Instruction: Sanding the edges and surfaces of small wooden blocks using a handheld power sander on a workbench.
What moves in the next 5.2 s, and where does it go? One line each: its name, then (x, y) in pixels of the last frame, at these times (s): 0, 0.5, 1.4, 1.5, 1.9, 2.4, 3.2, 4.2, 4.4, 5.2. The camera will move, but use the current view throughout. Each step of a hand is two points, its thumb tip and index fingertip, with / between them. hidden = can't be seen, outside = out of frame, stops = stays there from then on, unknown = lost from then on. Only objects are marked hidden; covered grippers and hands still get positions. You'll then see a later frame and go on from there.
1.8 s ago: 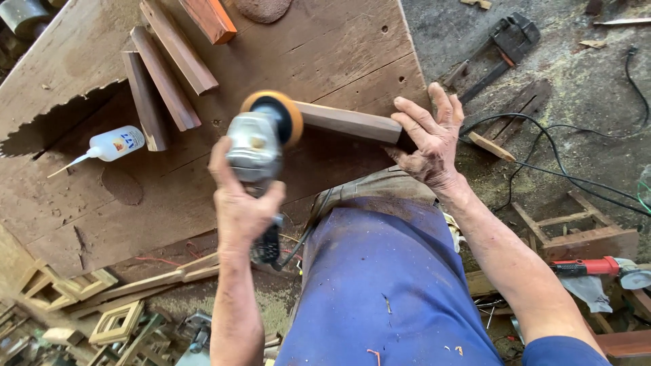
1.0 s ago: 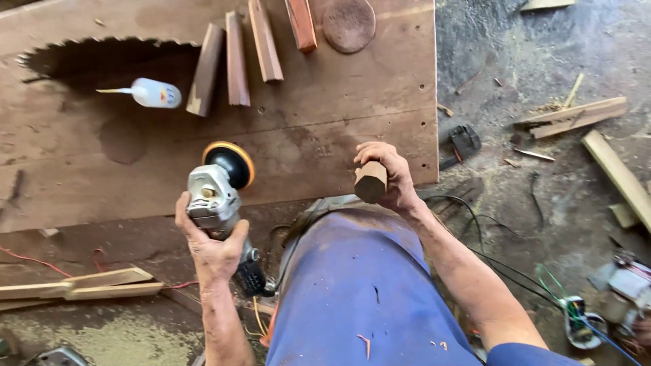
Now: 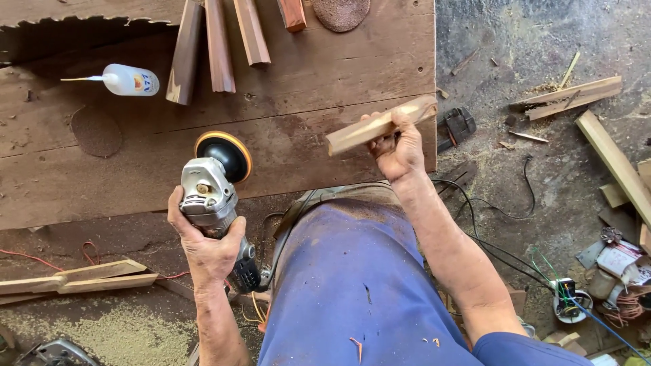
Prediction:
silver power sander with orange disc: (210, 198) (211, 197) (249, 189) (263, 185) (279, 168) (352, 170) (279, 159) (271, 157) (273, 162) (350, 169)
faceted brown wooden block with pale streak: (381, 125) (355, 122) (346, 136) (346, 136) (347, 135) (342, 135) (347, 135) (340, 136) stops
left hand: (246, 221)/(182, 190) (248, 220)/(183, 188) (273, 219)/(223, 174) (284, 215)/(238, 169) (295, 201)/(261, 153) (346, 206)/(337, 150) (297, 193)/(261, 143) (290, 192)/(251, 143) (291, 198)/(254, 151) (343, 206)/(338, 152)
right hand: (392, 113)/(384, 114) (374, 111)/(373, 119) (377, 161)/(385, 158) (381, 157)/(409, 123) (381, 147)/(391, 127) (380, 149)/(391, 128) (380, 146)/(391, 128) (372, 145)/(385, 129) stops

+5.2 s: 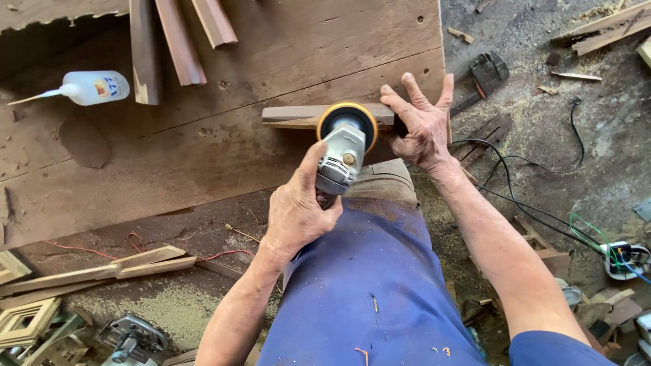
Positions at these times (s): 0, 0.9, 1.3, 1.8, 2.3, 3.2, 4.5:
silver power sander with orange disc: (341, 160) (355, 155) (332, 148) (248, 167) (218, 201) (232, 168) (240, 142)
faceted brown wooden block with pale streak: (325, 116) (325, 115) (325, 115) (325, 108) (293, 92) (318, 103) (324, 104)
left hand: (338, 201)/(322, 143) (348, 197)/(341, 134) (331, 189)/(311, 130) (278, 196)/(219, 152) (247, 221)/(190, 195) (261, 199)/(199, 158) (270, 180)/(212, 130)
right hand: (377, 123)/(383, 99) (376, 121)/(387, 84) (373, 130)/(381, 89) (364, 129)/(381, 102) (363, 109)/(294, 97) (360, 132)/(372, 85) (368, 125)/(377, 102)

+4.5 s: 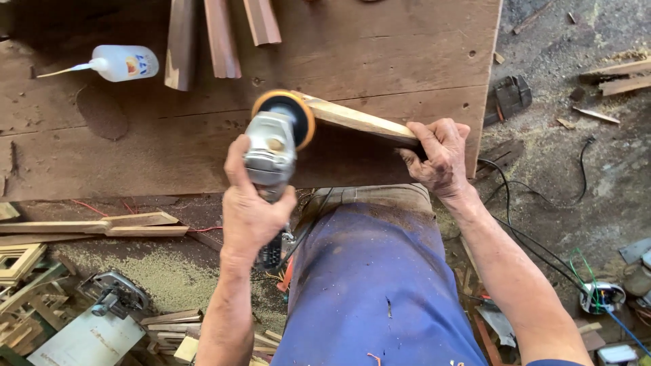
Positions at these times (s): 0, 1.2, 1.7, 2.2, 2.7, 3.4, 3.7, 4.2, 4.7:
silver power sander with orange disc: (271, 151) (306, 156) (221, 200) (299, 183) (325, 182) (357, 192) (326, 180) (353, 191) (166, 229)
faceted brown wooden block with pale streak: (356, 120) (356, 120) (350, 134) (350, 132) (349, 133) (346, 136) (348, 136) (348, 136) (364, 127)
left hand: (293, 192)/(245, 136) (317, 200)/(279, 141) (255, 221)/(190, 190) (310, 217)/(275, 165) (326, 222)/(303, 169) (348, 232)/(341, 175) (324, 218)/(305, 165) (342, 230)/(335, 174) (212, 238)/(129, 225)
right hand: (395, 147)/(409, 126) (408, 146)/(428, 114) (390, 156)/(404, 157) (394, 164)/(407, 148) (393, 161)/(403, 151) (390, 163)/(403, 151) (392, 162)/(403, 151) (392, 162)/(404, 150) (334, 131)/(335, 104)

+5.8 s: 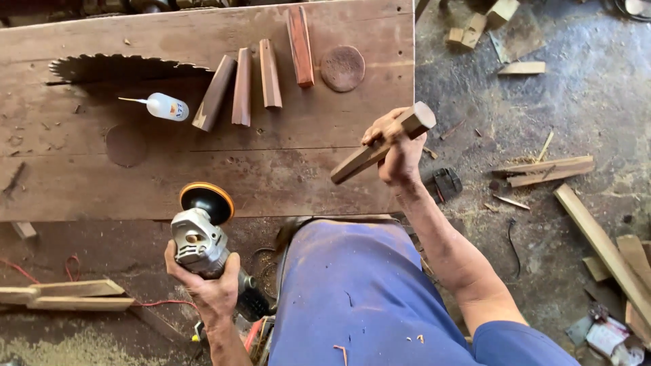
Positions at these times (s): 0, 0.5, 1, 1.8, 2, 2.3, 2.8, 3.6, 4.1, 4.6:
silver power sander with orange disc: (201, 244) (224, 230) (261, 180) (328, 171) (296, 163) (334, 174) (300, 169) (283, 171) (338, 192) (277, 165)
faceted brown wooden block with pale streak: (382, 144) (361, 131) (371, 160) (359, 158) (360, 159) (359, 159) (361, 159) (354, 170) (353, 170) (348, 162)
left hand: (233, 257)/(172, 243) (252, 246)/(196, 226) (284, 204)/(240, 166) (330, 204)/(312, 156) (311, 194)/(283, 150) (337, 208)/(317, 161) (312, 201)/(285, 156) (297, 201)/(267, 159) (334, 226)/(326, 176) (290, 196)/(261, 152)
right hand: (383, 122)/(388, 124) (384, 118)/(389, 118) (399, 160)/(409, 157) (388, 159)/(395, 156) (389, 158)/(396, 156) (389, 161)/(396, 158) (388, 160)/(395, 158) (372, 186)/(383, 169) (372, 187)/(384, 169) (367, 185)/(375, 166)

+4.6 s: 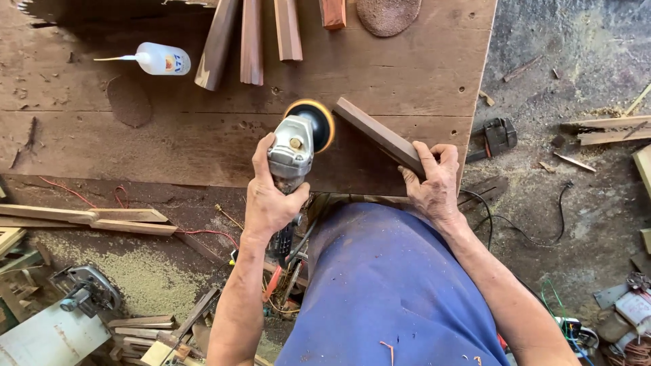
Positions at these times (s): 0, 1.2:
right hand: (402, 166)/(415, 144) (402, 168)/(405, 156)

